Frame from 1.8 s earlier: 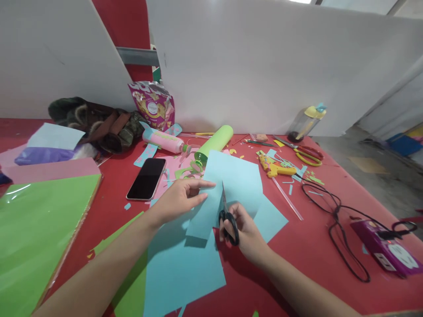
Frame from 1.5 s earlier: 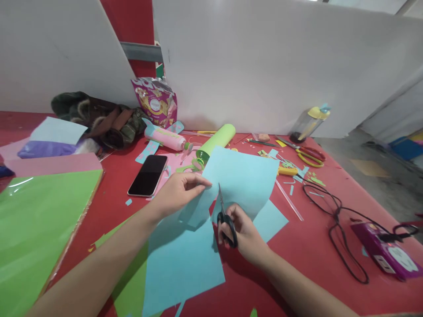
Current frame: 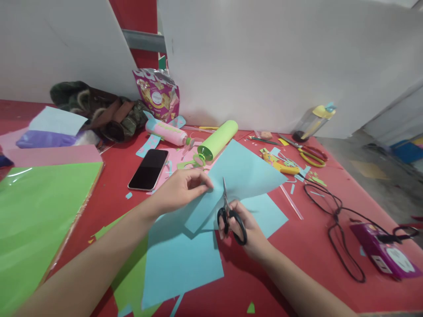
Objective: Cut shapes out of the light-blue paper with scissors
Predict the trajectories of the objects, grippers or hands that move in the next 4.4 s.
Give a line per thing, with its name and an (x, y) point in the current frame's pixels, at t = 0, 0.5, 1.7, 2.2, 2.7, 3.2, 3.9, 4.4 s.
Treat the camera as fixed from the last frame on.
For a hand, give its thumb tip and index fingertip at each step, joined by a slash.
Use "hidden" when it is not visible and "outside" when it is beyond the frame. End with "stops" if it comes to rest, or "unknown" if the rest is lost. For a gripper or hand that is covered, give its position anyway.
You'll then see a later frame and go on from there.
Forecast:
black-handled scissors: (228, 212) (226, 214) (224, 217) (223, 219) (223, 218) (223, 216) (241, 205) (233, 210)
light-blue paper piece: (233, 178) (227, 179) (214, 193) (210, 196) (210, 200) (207, 199) (217, 181) (205, 184)
left hand: (211, 187)/(211, 189) (206, 182)/(204, 172) (209, 185)/(211, 181) (207, 185)/(210, 181) (209, 189)/(213, 181) (209, 185)/(212, 179) (225, 205)/(225, 207) (218, 185)/(206, 212)
right hand: (231, 218)/(230, 217) (229, 219)/(231, 218) (226, 226)/(228, 221) (226, 227)/(229, 223) (226, 225)/(227, 221) (224, 224)/(229, 222) (239, 208)/(244, 215) (235, 216)/(234, 216)

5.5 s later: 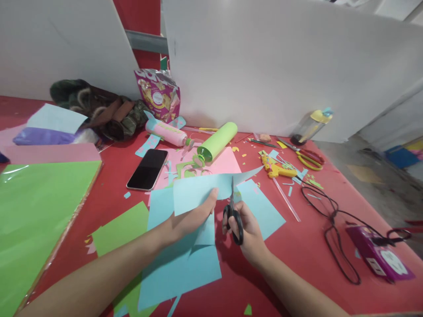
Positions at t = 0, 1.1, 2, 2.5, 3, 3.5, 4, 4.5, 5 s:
light-blue paper piece: (204, 189) (205, 190) (199, 170) (194, 185) (196, 189) (194, 180) (195, 187) (194, 182) (200, 167)
left hand: (219, 187)/(208, 211) (220, 191)/(205, 210) (210, 180)/(198, 203) (218, 191)/(205, 215) (222, 193)/(210, 213) (217, 191)/(199, 207) (222, 194)/(204, 214) (219, 193)/(201, 211) (213, 189)/(197, 207)

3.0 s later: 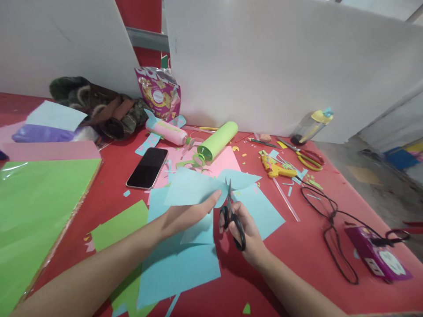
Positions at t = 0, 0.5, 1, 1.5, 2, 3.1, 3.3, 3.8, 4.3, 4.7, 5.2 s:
black-handled scissors: (231, 212) (228, 215) (231, 212) (230, 212) (228, 214) (226, 217) stops
light-blue paper piece: (196, 188) (194, 179) (195, 186) (194, 181) (201, 166) (207, 170) (207, 169) (205, 169) (204, 170) (204, 174) (206, 176)
left hand: (222, 192)/(209, 212) (217, 190)/(198, 206) (221, 193)/(204, 213) (218, 192)/(200, 210) (213, 188)/(197, 206) (212, 188)/(200, 203) (213, 188)/(200, 203) (214, 187)/(197, 204) (212, 184)/(199, 199) (213, 186)/(198, 198) (214, 188)/(195, 200)

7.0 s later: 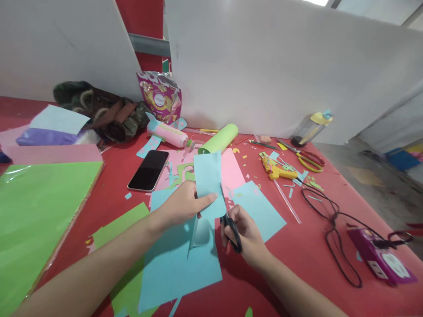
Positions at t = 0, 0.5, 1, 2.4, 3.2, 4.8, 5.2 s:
light-blue paper piece: (210, 184) (206, 190) (209, 198) (211, 204) (212, 208) (214, 215) (214, 216)
left hand: (218, 197)/(207, 207) (211, 182)/(205, 194) (213, 189)/(199, 202) (215, 193)/(206, 203) (216, 195)/(211, 203) (220, 204)/(216, 211) (219, 204)/(214, 212)

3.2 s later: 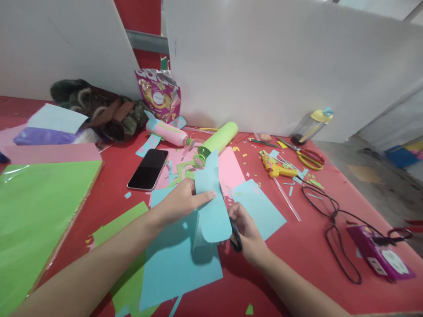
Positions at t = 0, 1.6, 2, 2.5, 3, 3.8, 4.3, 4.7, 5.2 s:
light-blue paper piece: (212, 206) (214, 213) (214, 214) (213, 220) (212, 219) (211, 226) stops
left hand: (216, 193)/(212, 201) (220, 202)/(216, 209) (219, 202)/(214, 210) (219, 206)/(209, 211) (218, 202)/(201, 209) (214, 196)/(193, 200) stops
right hand: (221, 230)/(232, 221) (231, 223)/(232, 222) (231, 225)/(231, 222) (232, 226)/(230, 223) (230, 226)/(230, 223) (232, 225)/(227, 224) (232, 223)/(227, 223) (231, 224)/(228, 223) (229, 225)/(228, 224)

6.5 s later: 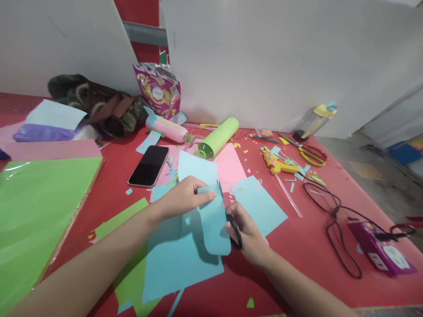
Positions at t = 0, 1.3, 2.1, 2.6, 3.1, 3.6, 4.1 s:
black-handled scissors: (228, 217) (236, 206) (223, 215) stops
light-blue paper piece: (214, 220) (193, 243) (195, 188) (199, 191) stops
left hand: (216, 194)/(194, 194) (220, 224)/(197, 212) (201, 174)/(199, 179) (205, 177)/(203, 182) stops
right hand: (228, 220)/(231, 220) (223, 218)/(240, 206) (228, 223)/(227, 219) (227, 227)/(225, 224) stops

